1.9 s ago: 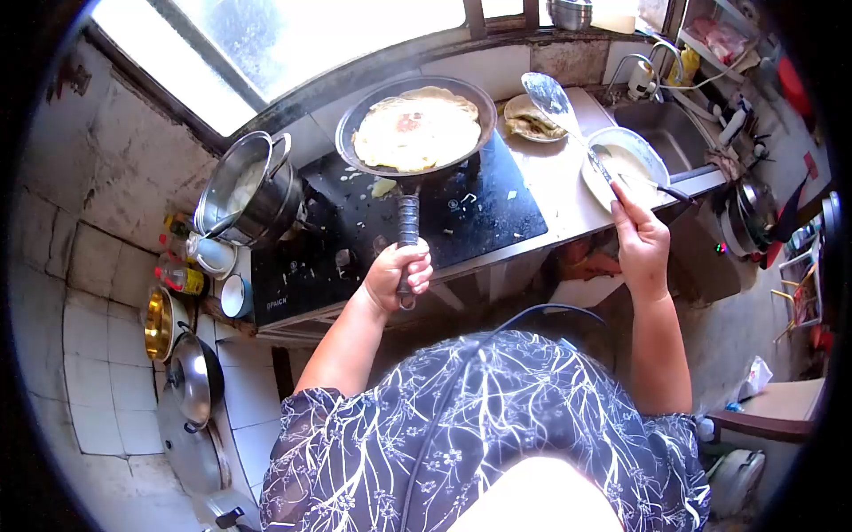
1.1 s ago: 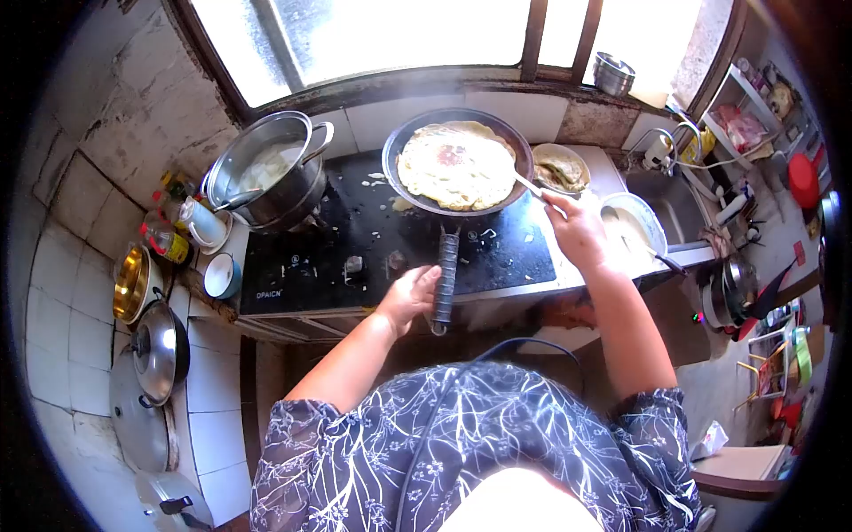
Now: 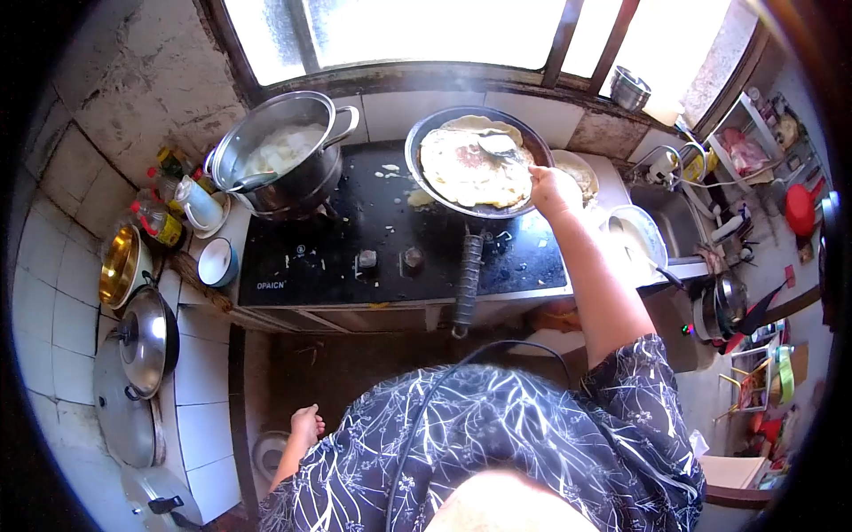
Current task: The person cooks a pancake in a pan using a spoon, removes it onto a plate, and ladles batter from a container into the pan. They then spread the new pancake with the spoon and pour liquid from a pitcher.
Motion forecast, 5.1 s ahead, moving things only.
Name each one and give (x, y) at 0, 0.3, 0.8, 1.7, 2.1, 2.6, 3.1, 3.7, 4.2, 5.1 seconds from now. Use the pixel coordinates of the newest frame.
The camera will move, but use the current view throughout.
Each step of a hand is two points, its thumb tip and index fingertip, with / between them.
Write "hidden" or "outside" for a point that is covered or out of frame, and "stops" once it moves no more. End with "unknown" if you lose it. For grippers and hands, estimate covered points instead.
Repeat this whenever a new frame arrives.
metal spatula: (515, 156) (480, 176) (535, 185) (519, 201) (518, 171) (518, 207) (528, 176) (517, 198) (510, 205) (556, 190)
cooked pancake: (475, 162) (477, 162) (477, 169) (476, 172) (474, 160) (490, 176) (482, 171) (471, 182) (471, 177) (485, 186)
left hand: (315, 401)/(318, 408) (318, 411)/(320, 420) (321, 405)/(323, 412) (326, 404)/(327, 410) (323, 409)/(324, 415) (336, 421)/(337, 426) (348, 461)/(350, 463) (347, 438)/(347, 440) (347, 448)/(350, 451) (347, 438)/(350, 441)
right hand: (534, 173)/(533, 168) (510, 190)/(505, 182) (561, 200)/(553, 193) (548, 214)/(542, 206) (547, 183)/(540, 178) (558, 217)/(547, 210) (552, 188)/(544, 176) (554, 211)/(552, 200) (527, 208)/(522, 199) (588, 196)/(583, 187)

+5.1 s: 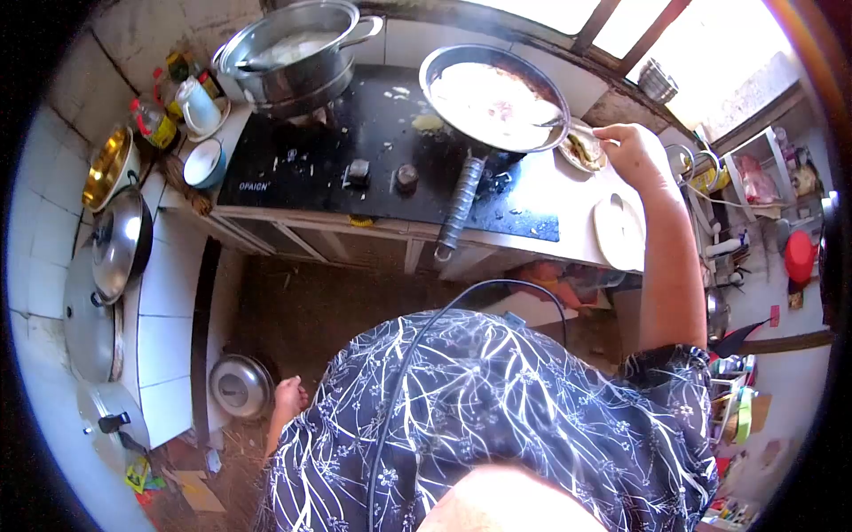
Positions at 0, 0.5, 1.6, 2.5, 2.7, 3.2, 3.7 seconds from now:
metal spatula: (570, 126) (564, 125) (558, 90) (578, 126) (554, 104) (532, 109) (520, 114)
cooked pancake: (494, 105) (488, 105) (473, 87) (472, 91) (463, 88) (442, 92) (446, 95)
left hand: (297, 372)/(300, 376) (305, 374)/(310, 382) (301, 371)/(304, 379) (301, 380)/(305, 386) (298, 384)/(303, 389) (305, 391)/(307, 396) (305, 394)/(310, 400)
right hand: (604, 138)/(599, 130) (594, 127)/(592, 121) (590, 106)/(582, 96) (614, 142)/(606, 135) (583, 122)/(578, 114) (590, 137)/(573, 127) (562, 131)/(552, 119)

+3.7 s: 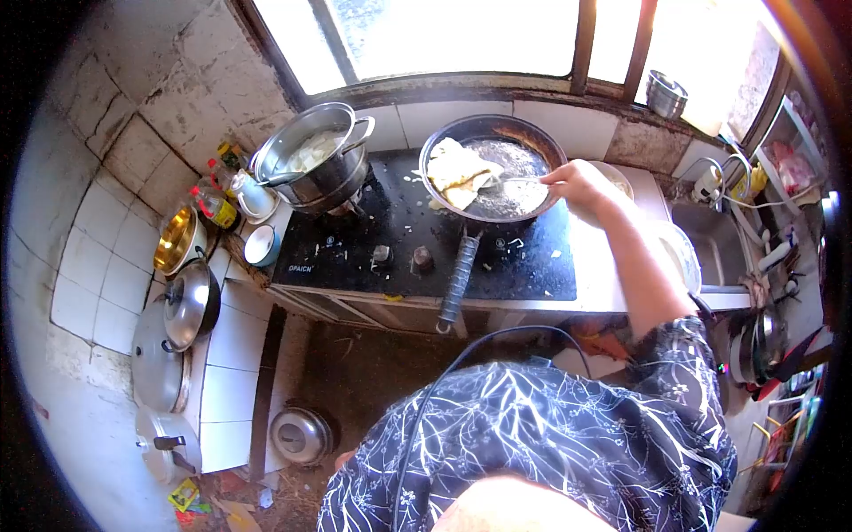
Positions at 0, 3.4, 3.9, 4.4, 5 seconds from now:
metal spatula: (513, 180) (606, 229) (596, 231) (612, 234) (612, 234)
cooked pancake: (458, 172) (617, 178) stops
left hand: (355, 444)/(360, 449) (406, 407)/(406, 410) (440, 390)/(438, 389) (605, 309)/(600, 293) (635, 284)/(629, 279)
right hand: (553, 187)/(543, 177) (601, 258)/(591, 258) (589, 260)/(591, 261) (689, 308)/(686, 310) (696, 316)/(700, 307)

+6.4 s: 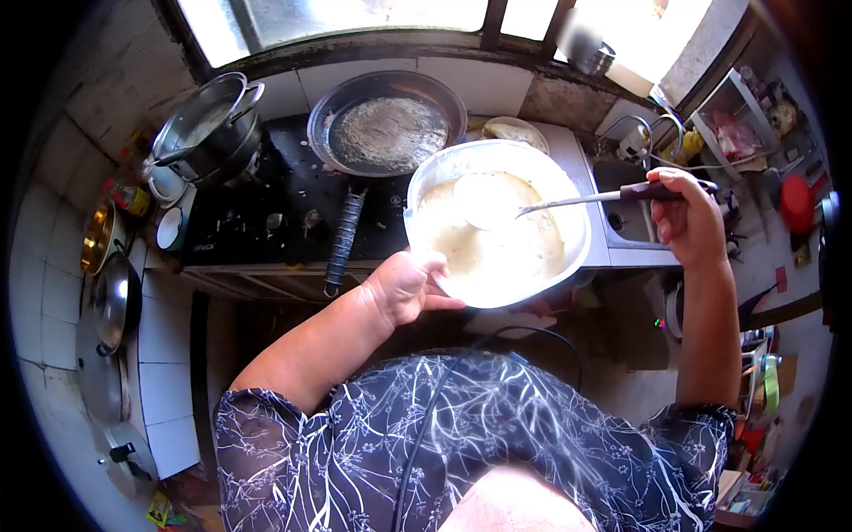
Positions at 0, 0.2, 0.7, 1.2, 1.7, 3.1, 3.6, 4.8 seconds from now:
white plastic batter container: (497, 223) (478, 218) (453, 242) (449, 251) (443, 235) (438, 160) (451, 159) (473, 165)
metal ladle with dark handle: (579, 201) (565, 150) (454, 73) (414, 3) (394, 36) (536, 155) (535, 97) (455, 42)
left hand: (448, 260)/(454, 248) (423, 262)/(435, 248) (393, 302)/(411, 278) (387, 313)/(405, 287) (380, 302)/(400, 274) (391, 215)/(405, 202) (404, 211)/(415, 196) (420, 217)/(431, 206)
right hand: (672, 171)/(655, 174) (674, 107)/(654, 113) (512, 28)/(505, 33) (453, 34)/(444, 16) (426, 82)/(406, 65) (640, 127)/(622, 127) (654, 58)/(633, 61) (534, 11)/(528, 17)

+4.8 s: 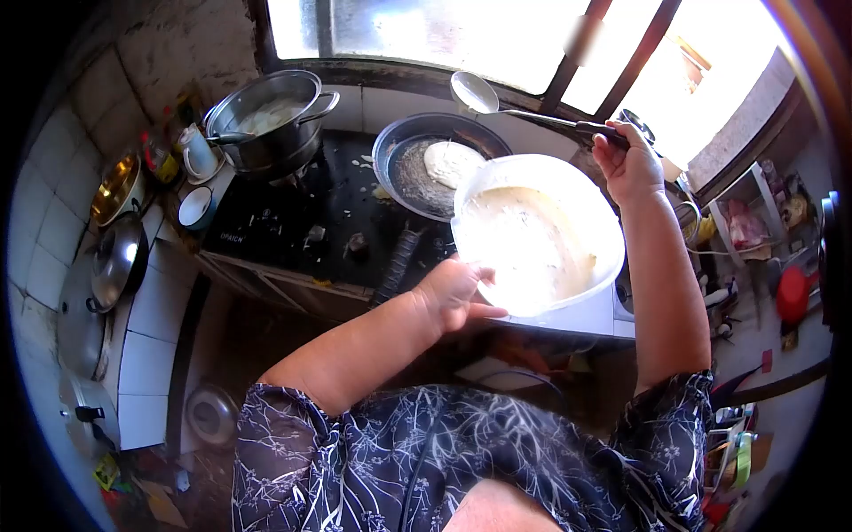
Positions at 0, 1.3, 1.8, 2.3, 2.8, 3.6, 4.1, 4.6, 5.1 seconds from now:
metal spatula: hidden (516, 249) (516, 249) (516, 249) (516, 249) (516, 249) (517, 245) (532, 249) (557, 173)
white plastic batter container: (537, 235) (574, 298) stops
metal ladle with dark handle: (539, 117) (610, 304) (586, 301) stops
left hand: (491, 272)/(493, 261) (561, 308)/(557, 300) (517, 272)/(511, 254) (407, 259)/(399, 262) (404, 268)/(384, 260) (405, 274)/(396, 282) (404, 274)/(392, 283) (404, 273)/(398, 277) (402, 266)/(397, 271)
right hand: (619, 120)/(612, 123) (640, 319)/(638, 315) (616, 327)/(609, 332) (577, 341)/(574, 344) (565, 336)/(563, 339) (507, 281)/(517, 279) (501, 270)/(511, 275) (530, 261)/(529, 265) (596, 206)/(585, 186)

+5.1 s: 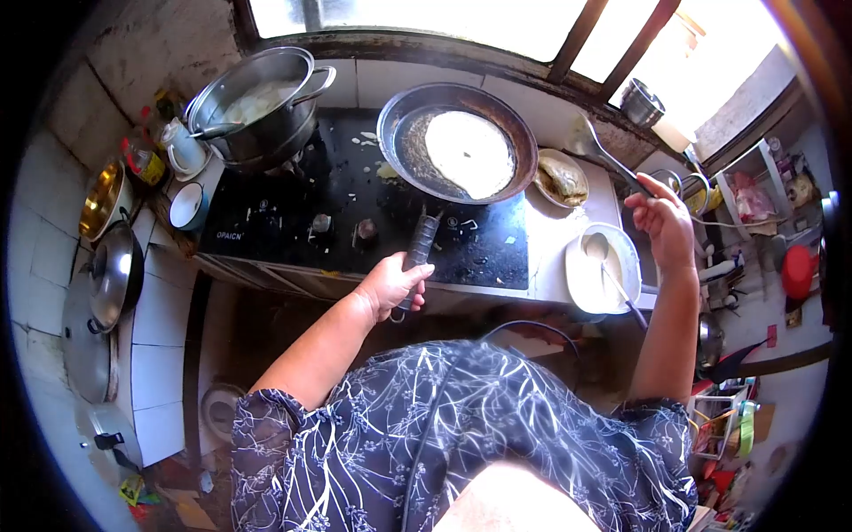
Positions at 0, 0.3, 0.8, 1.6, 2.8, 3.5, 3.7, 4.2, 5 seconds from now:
metal spatula: (606, 156) (550, 123) (501, 103) (405, 139) (430, 129) (427, 164) (426, 130) (471, 94) (417, 110)
left hand: (430, 264)/(425, 268) (370, 268)/(368, 260) (277, 414)/(278, 420) (292, 448)/(294, 451) (289, 439)/(294, 442) (289, 436)/(292, 440) (290, 436)/(294, 440) (295, 442)/(299, 446) (316, 467)/(308, 462)
right hand: (651, 201)/(638, 174) (640, 109)/(617, 108) (495, 56)/(505, 68) (376, 95)/(398, 93) (399, 90)/(421, 87) (406, 115)/(427, 117) (413, 72)/(435, 77) (472, 32)/(468, 41) (390, 59)/(394, 58)

